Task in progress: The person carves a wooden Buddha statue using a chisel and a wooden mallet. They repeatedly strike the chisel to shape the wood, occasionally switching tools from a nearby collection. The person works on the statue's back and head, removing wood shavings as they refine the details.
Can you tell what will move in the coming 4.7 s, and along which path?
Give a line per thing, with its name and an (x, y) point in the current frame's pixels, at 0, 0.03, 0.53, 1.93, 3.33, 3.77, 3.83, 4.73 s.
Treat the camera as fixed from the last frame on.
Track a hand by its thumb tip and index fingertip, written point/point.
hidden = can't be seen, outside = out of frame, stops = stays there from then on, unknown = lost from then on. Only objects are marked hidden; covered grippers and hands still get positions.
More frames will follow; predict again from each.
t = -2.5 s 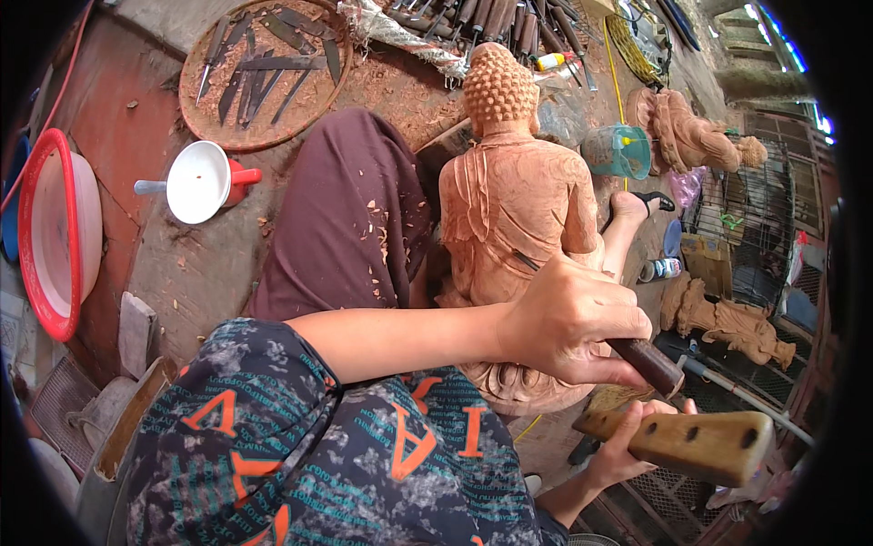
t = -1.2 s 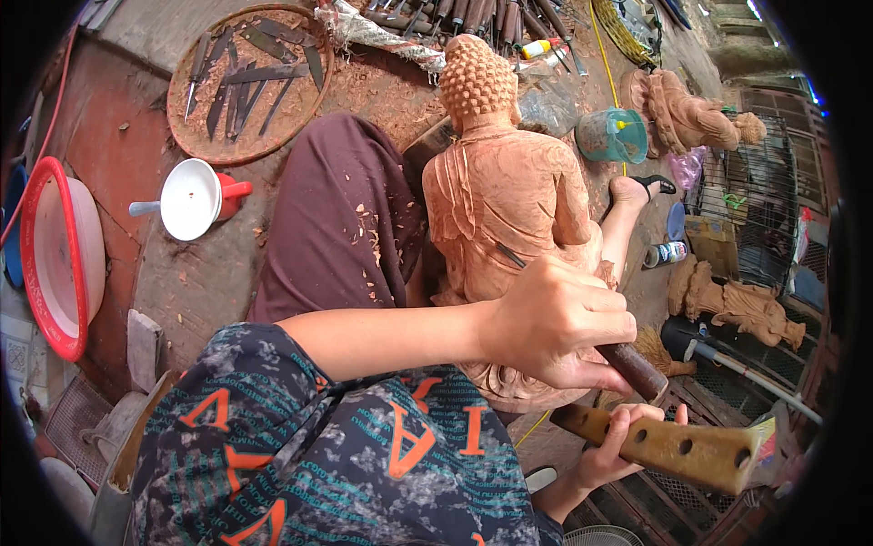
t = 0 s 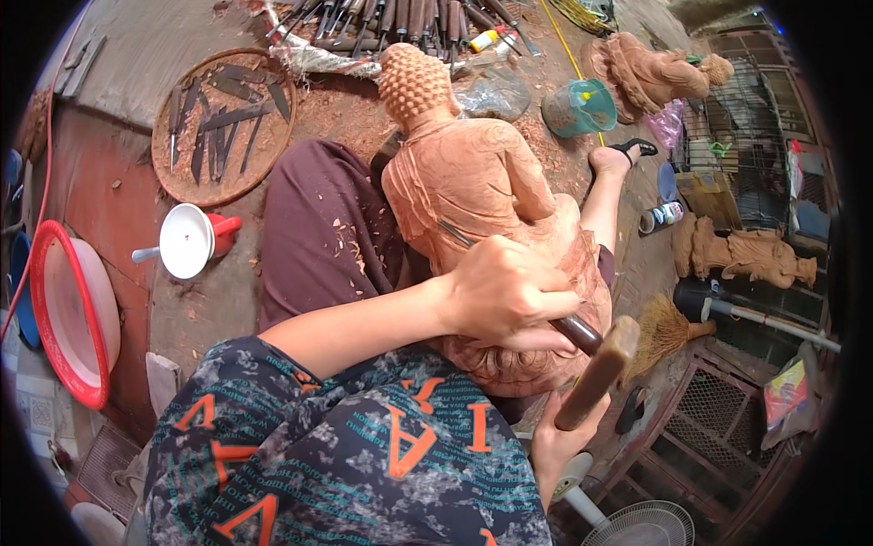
flat wooden mallet with holes: (589, 386) (589, 386) (609, 384) (601, 370) (733, 185) (714, 194) (730, 189) (757, 259)
narrow chisel with dark handle: (565, 325) (563, 323) (611, 330) (673, 192) (545, 227) (543, 229) (541, 230) (670, 174)
left hand: (564, 346)/(549, 305) (563, 346)/(548, 305) (605, 349)/(620, 315) (668, 209)/(684, 153) (630, 152)/(621, 89) (630, 157)/(628, 93) (633, 162)/(632, 96) (647, 198)/(672, 136)
right hand: (562, 393)/(606, 377) (558, 394)/(601, 378) (560, 389)/(601, 370) (552, 381)/(585, 366) (715, 205)/(716, 160) (700, 225)/(697, 169) (708, 215)/(710, 164) (716, 258)/(739, 212)

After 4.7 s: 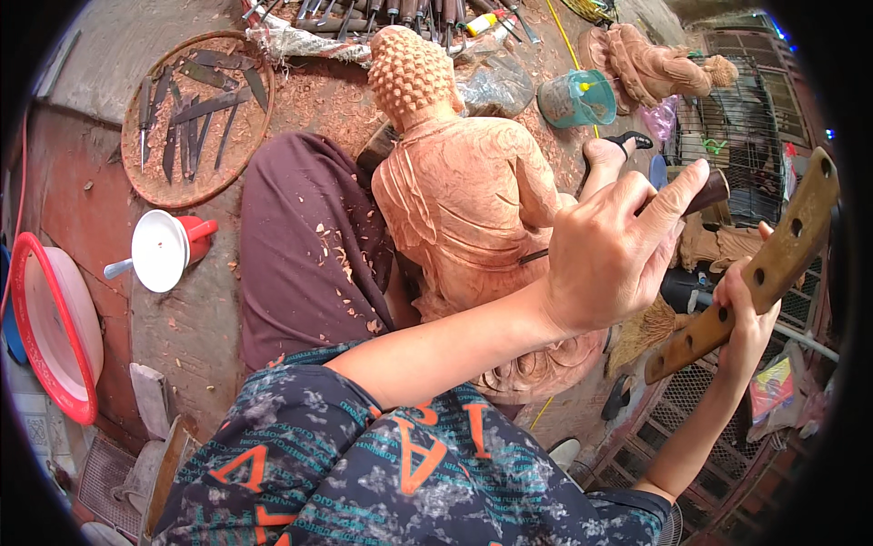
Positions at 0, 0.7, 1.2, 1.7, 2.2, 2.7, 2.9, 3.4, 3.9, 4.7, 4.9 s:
flat wooden mallet with holes: (757, 280) (754, 292) (750, 291) (744, 300) (731, 317) (708, 327) (716, 346) (734, 374) (738, 358) (737, 378) (731, 365)
narrow chisel with dark handle: (689, 199) (693, 195) (693, 211) (691, 229) (679, 256) (660, 291) (685, 331) (682, 266) (682, 251) (678, 299) (669, 316)
left hand: (661, 220)/(697, 162) (670, 215)/(698, 158) (669, 223)/(700, 170) (662, 242)/(699, 193) (651, 269)/(693, 216) (657, 316)/(696, 273) (670, 347)/(712, 301) (683, 297)/(707, 225) (683, 276)/(702, 204) (675, 326)/(695, 265) (672, 341)/(695, 280)
right hand: (717, 275)/(742, 230) (715, 289)/(744, 245) (710, 301)/(742, 258) (708, 313)/(738, 273) (701, 327)/(733, 289) (675, 344)/(709, 309) (676, 345)/(716, 308) (706, 355)/(754, 316) (697, 347)/(736, 319) (700, 360)/(747, 333) (686, 361)/(729, 333)

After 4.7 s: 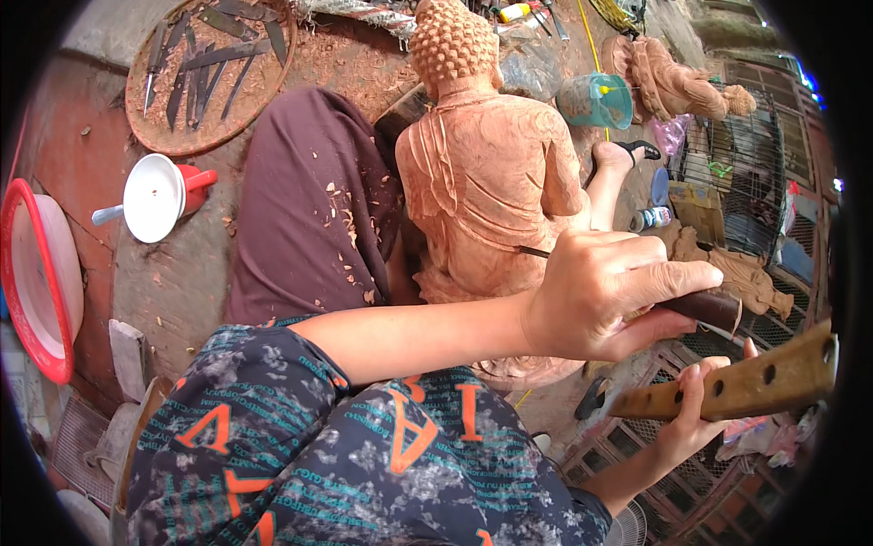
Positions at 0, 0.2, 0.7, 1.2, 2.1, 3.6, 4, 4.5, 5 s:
flat wooden mallet with holes: (723, 389) (718, 376) (700, 376) (697, 400) (701, 410) (667, 398) (666, 425) (654, 398) (643, 404)
narrow chisel with dark handle: (685, 302) (675, 316) (666, 330) (659, 337) (660, 334) (625, 356) (618, 358) (607, 360) (594, 420)
left hand: (678, 328)/(705, 271) (674, 341)/(703, 286) (659, 357)/(695, 302) (647, 358)/(682, 308) (657, 361)/(678, 308) (615, 382)/(644, 341) (606, 385)/(633, 342) (600, 388)/(618, 347) (578, 424)/(606, 391)
right hand: (689, 367)/(736, 348) (675, 366)/(719, 345) (662, 371)/(708, 354) (661, 374)/(706, 360) (656, 386)/(707, 371) (630, 388)/(669, 379) (633, 391)/(665, 382) (624, 390)/(652, 379) (595, 386)/(639, 373)

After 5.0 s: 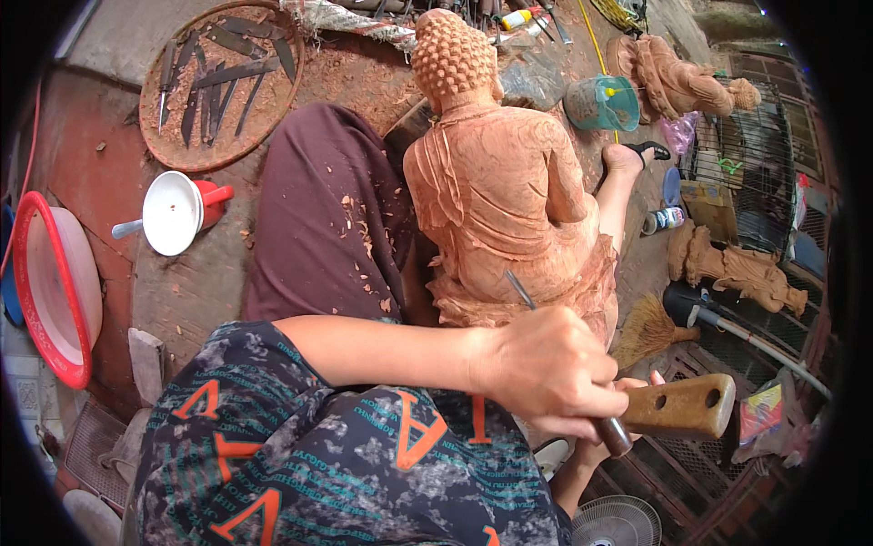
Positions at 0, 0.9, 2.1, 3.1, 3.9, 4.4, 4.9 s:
flat wooden mallet with holes: (655, 407) (652, 414) (619, 413) (616, 430) (580, 398) (584, 378) (595, 360)
narrow chisel with dark handle: (603, 423) (597, 377) (570, 368) (586, 353) (436, 307) (496, 316) hidden
left hand: (587, 427)/(614, 395) (587, 400)/(593, 361) (558, 384)/(569, 349) (571, 371)/(591, 338) (443, 315)/(483, 241) (502, 345)/(548, 283) outside
right hand: (606, 390)/(651, 376) (620, 395)/(659, 390) (585, 392)/(611, 391) (587, 402)/(624, 395) (528, 396)/(561, 375) (528, 387)/(560, 364) (550, 376)/(578, 345)

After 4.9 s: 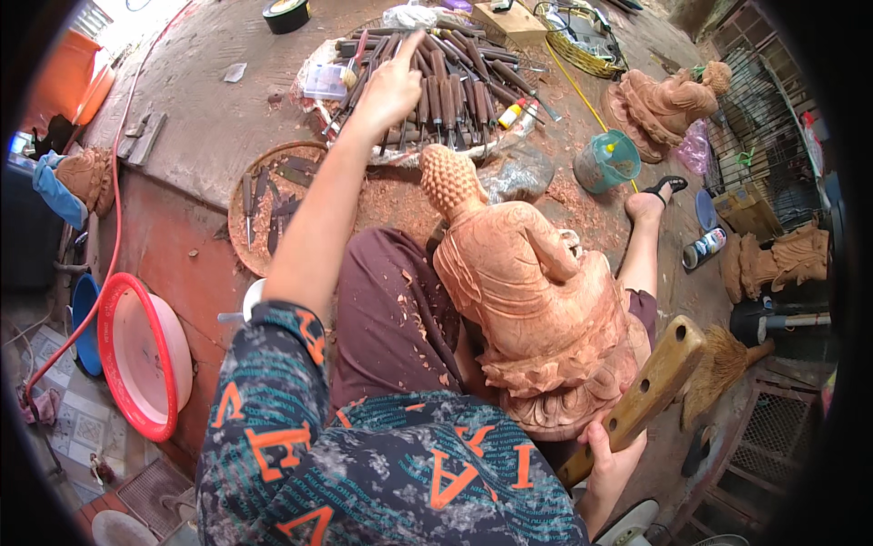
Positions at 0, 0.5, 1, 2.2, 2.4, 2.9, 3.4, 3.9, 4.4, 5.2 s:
flat wooden mallet with holes: (637, 399) (641, 406) (636, 403) (713, 389) (719, 397) (706, 381) (702, 393) (679, 385) (654, 398) (649, 384)
wide chisel with brown handle: hidden hidden hidden (661, 329) (662, 328) (657, 328) (655, 334) (621, 329) (485, 359) (481, 302)
left hand: (416, 79)/(421, 41) (406, 84)/(410, 80) (394, 112)/(395, 109) (674, 356)/(684, 298) (669, 352)/(679, 297) (658, 350)/(666, 299) (662, 359)/(673, 306) (638, 354)/(640, 309) (506, 373)/(503, 327) (497, 312)/(495, 298)
right hand: (592, 422)/(621, 390) (596, 426)/(624, 397) (589, 428)/(617, 393) (672, 394)/(702, 372) (675, 391)/(699, 376) (670, 392)/(715, 361) (666, 397)/(707, 369) (641, 402)/(674, 378) (603, 420)/(625, 404) (612, 407)/(628, 359)

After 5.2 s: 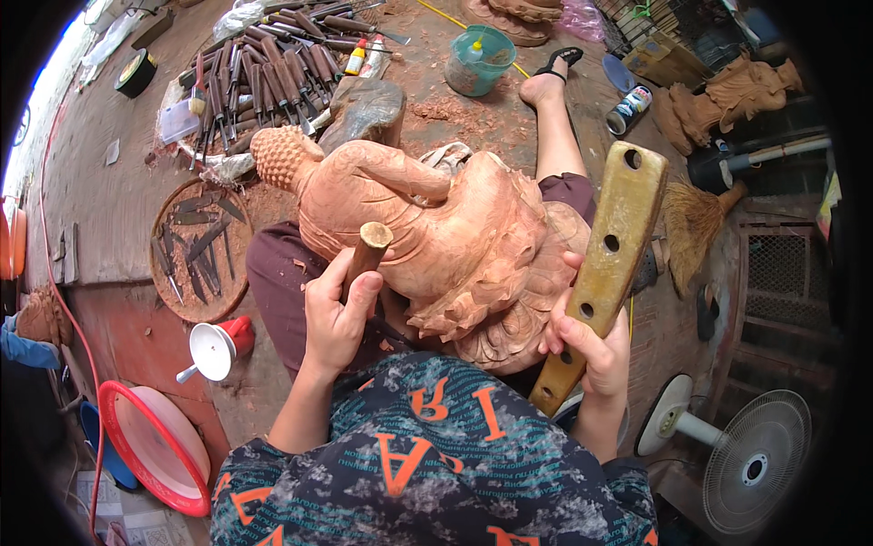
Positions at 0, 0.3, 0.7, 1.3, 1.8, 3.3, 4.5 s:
wooden Buddha statue with curly hair: (436, 239) (429, 233) (450, 223) (433, 244) stops
flat wooden mallet with holes: (600, 276) (594, 277) (591, 277) (581, 278) (712, 225) (570, 184) (531, 207)
wide chisel with brown handle: (363, 262) (440, 299) (450, 277) (406, 197) (248, 54) hidden hidden
left hand: (375, 267)/(384, 250) (444, 318)/(467, 255) (447, 285)/(479, 223) (424, 213)/(425, 197) (259, 66)/(261, 42) (303, 39)/(302, 36) (259, 110)/(265, 106)
right hand: (561, 319)/(567, 255) (556, 320)/(560, 257) (552, 323)/(553, 262) (546, 333)/(546, 276) (684, 309)/(697, 229) (565, 234)/(558, 180) (538, 254)/(536, 191)

